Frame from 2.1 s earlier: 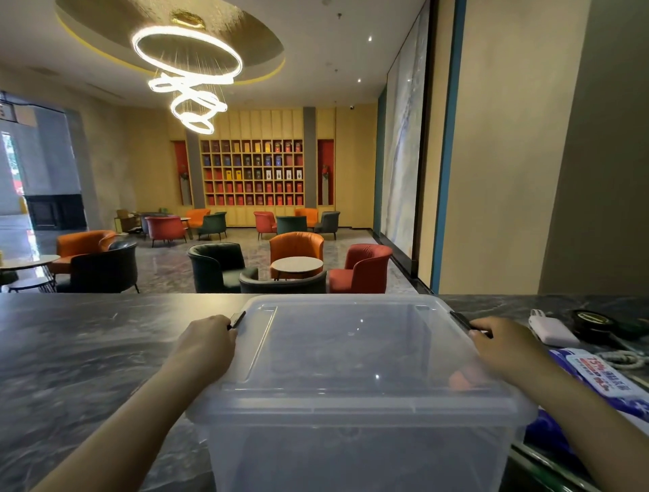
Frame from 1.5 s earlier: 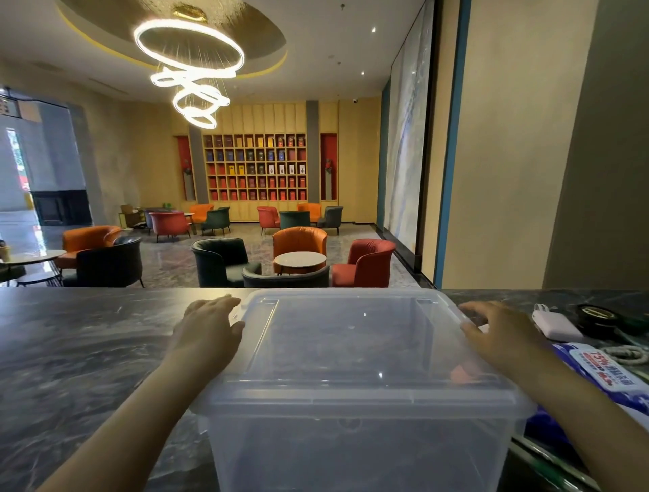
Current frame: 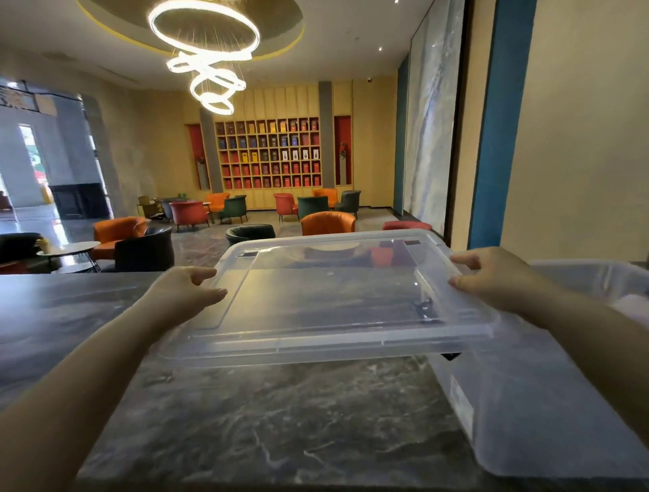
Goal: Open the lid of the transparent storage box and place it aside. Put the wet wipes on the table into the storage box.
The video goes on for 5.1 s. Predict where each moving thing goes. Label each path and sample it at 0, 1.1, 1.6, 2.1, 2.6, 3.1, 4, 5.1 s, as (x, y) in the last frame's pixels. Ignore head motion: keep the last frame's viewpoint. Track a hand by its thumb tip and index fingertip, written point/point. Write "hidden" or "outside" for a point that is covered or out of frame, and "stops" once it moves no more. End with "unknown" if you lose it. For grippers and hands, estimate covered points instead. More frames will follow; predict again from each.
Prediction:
transparent box lid: (330, 294) (280, 387) (275, 356) stops
left hand: (230, 294)/(219, 272) (185, 385)/(179, 356) (314, 403)/(320, 369) outside outside outside outside outside/(641, 226)
right hand: (443, 278)/(446, 254) (353, 380)/(363, 360) (440, 445)/(432, 418) outside outside outside outside outside

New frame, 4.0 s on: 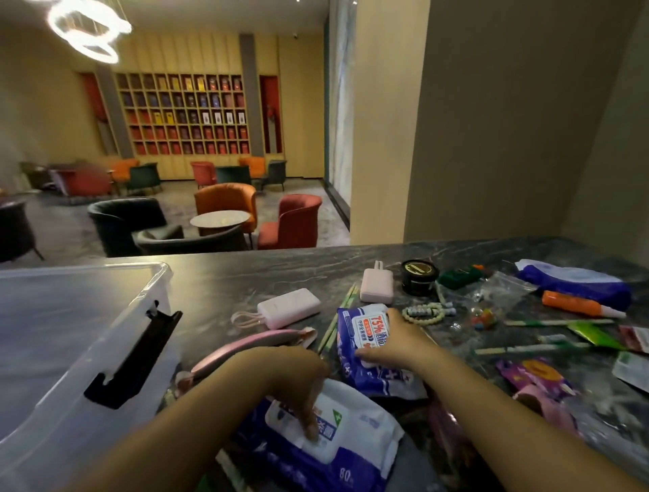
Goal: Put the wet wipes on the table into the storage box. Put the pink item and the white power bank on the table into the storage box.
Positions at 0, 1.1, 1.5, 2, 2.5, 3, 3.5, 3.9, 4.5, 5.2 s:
white and blue wet wipes pack: (324, 436) (49, 284) (13, 391) (43, 403) (29, 405) hidden hidden hidden hidden hidden
blue wet wipes pack with red 75% label: (375, 347) (232, 271) (110, 268) (110, 286) (73, 284) (77, 396) (75, 409) (74, 401) stops
left hand: (321, 435)/(326, 390) (43, 252)/(55, 231) (20, 360)/(47, 334) (57, 432)/(118, 356) (34, 233)/(72, 263) (57, 377)/(75, 371) (84, 436)/(140, 348) (102, 286)/(113, 286) (268, 277)/(279, 263) (291, 306)/(283, 289)
right hand: (354, 354)/(383, 315) (219, 245)/(245, 210) (91, 243)/(142, 210) (93, 262)/(145, 227) (54, 256)/(102, 219) (132, 292)/(150, 256) (145, 292)/(161, 257) (212, 294)/(213, 276) (240, 383)/(236, 331) (251, 391)/(243, 335)

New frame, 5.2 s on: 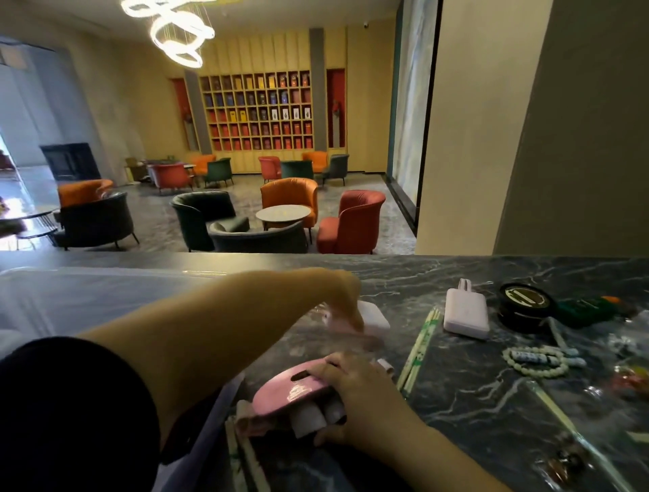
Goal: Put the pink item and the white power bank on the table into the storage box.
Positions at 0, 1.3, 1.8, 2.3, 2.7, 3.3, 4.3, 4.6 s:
pink oval device with strap: (299, 387) (201, 226) (51, 238) (50, 284) (52, 293) outside (53, 426) (52, 425)
long white power bank: (360, 321) outside outside (32, 377) outside stops
left hand: (362, 331)/(351, 306) (2, 380)/(65, 337) (4, 374)/(60, 341) (50, 391)/(64, 365) (43, 393)/(26, 377) (27, 330)/(58, 336) (26, 467)/(120, 370) (105, 307)/(130, 282)
right hand: (315, 438)/(307, 365) (241, 237)/(250, 219) (114, 255)/(118, 219) (106, 289)/(97, 257) (106, 297)/(100, 267) (82, 326)/(79, 277) (210, 300)/(216, 277) (235, 287)/(247, 267)

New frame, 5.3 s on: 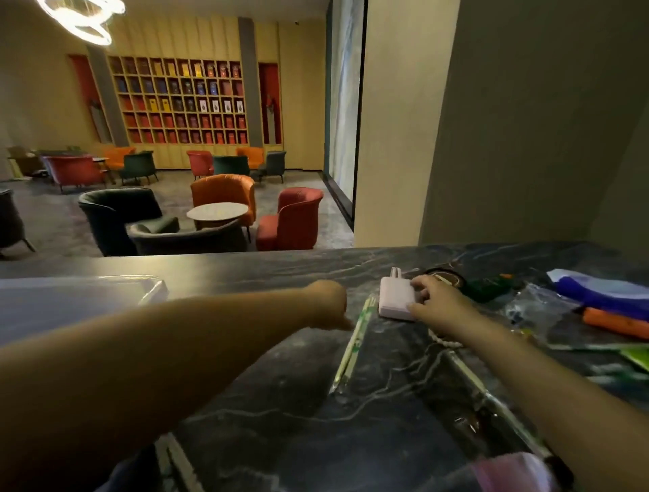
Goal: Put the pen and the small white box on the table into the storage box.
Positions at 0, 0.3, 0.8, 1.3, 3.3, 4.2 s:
squarish pinkish-white power bank: (398, 298) (397, 297) (394, 290) (381, 295) outside outside
bunch of wrapped chopsticks: (354, 343) (350, 342) (316, 348) (300, 296) outside outside
left hand: (358, 325)/(339, 315) (367, 351)/(340, 343) (316, 355)/(302, 354) (307, 303)/(297, 306) outside outside
right hand: (407, 306)/(409, 283) (393, 297)/(407, 279) (369, 305)/(396, 281) (376, 311)/(384, 294) outside (111, 341)/(136, 283)

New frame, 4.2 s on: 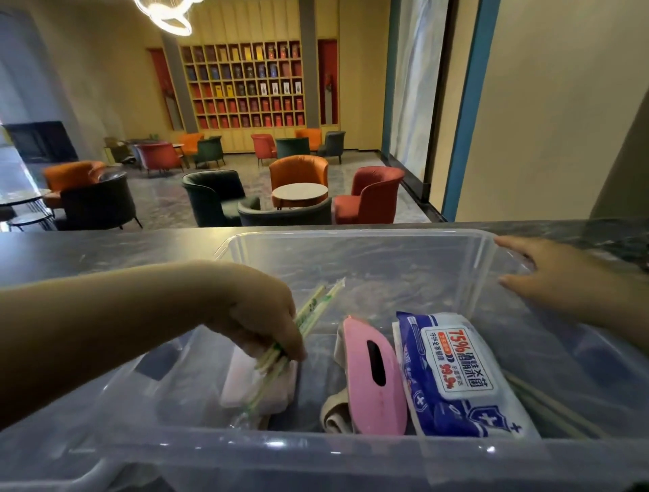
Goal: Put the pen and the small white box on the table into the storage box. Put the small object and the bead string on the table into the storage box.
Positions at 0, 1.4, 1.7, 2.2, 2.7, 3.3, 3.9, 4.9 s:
bunch of wrapped chopsticks: (289, 347) (315, 385) stops
bunch of wrapped chopsticks: (553, 408) hidden hidden outside (468, 272) (326, 378) (310, 375) (310, 375)
left hand: (300, 353)/(290, 350) (342, 263)/(353, 221) (334, 270)/(350, 220) (332, 264)/(352, 221) (277, 237)/(302, 222) (276, 234)/(304, 220) (394, 212)/(402, 204) outside
right hand: (494, 278)/(487, 233) (569, 431)/(580, 418) (572, 412)/(588, 423) outside (431, 260)/(430, 279) (312, 358)/(304, 369) (538, 247)/(522, 235) outside

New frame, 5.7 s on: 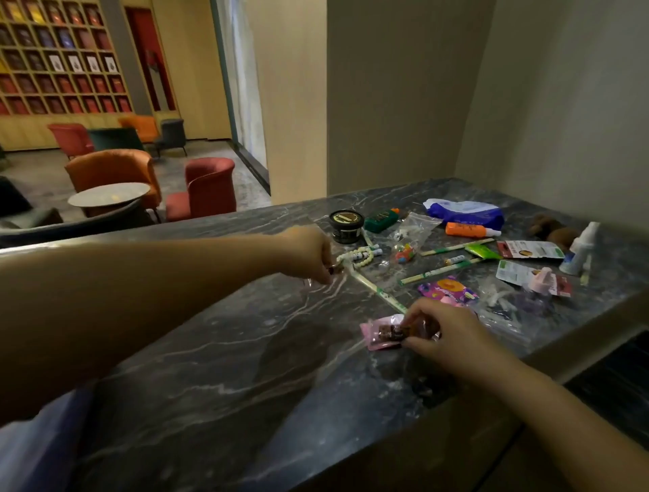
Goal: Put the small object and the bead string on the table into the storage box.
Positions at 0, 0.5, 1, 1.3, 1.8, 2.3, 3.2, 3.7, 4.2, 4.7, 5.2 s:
small brown item in clear wrapper: (330, 270) (106, 211) outside outside outside stops
dark brown item in clear wrapper: (396, 332) (157, 263) outside outside outside stops
pale bead bracelet: (355, 258) (355, 258) (355, 258) (355, 258) (355, 258) (355, 258) (365, 254) (328, 222) (119, 191) outside outside
wrapped pair of chopsticks: (380, 291) (380, 291) (380, 291) (380, 291) (380, 291) (380, 291) (402, 311) (357, 252) (191, 221) outside outside
left hand: (332, 280)/(327, 268) (91, 227)/(94, 220) outside outside outside (204, 226)/(213, 218) (361, 267)/(350, 265) (328, 205)/(328, 207) (127, 155)/(129, 164) outside outside
right hand: (395, 342)/(400, 324) (155, 282)/(167, 264) outside outside outside (327, 257)/(325, 245) (376, 293)/(388, 296) (355, 249)/(352, 249) (193, 223)/(188, 222) outside outside

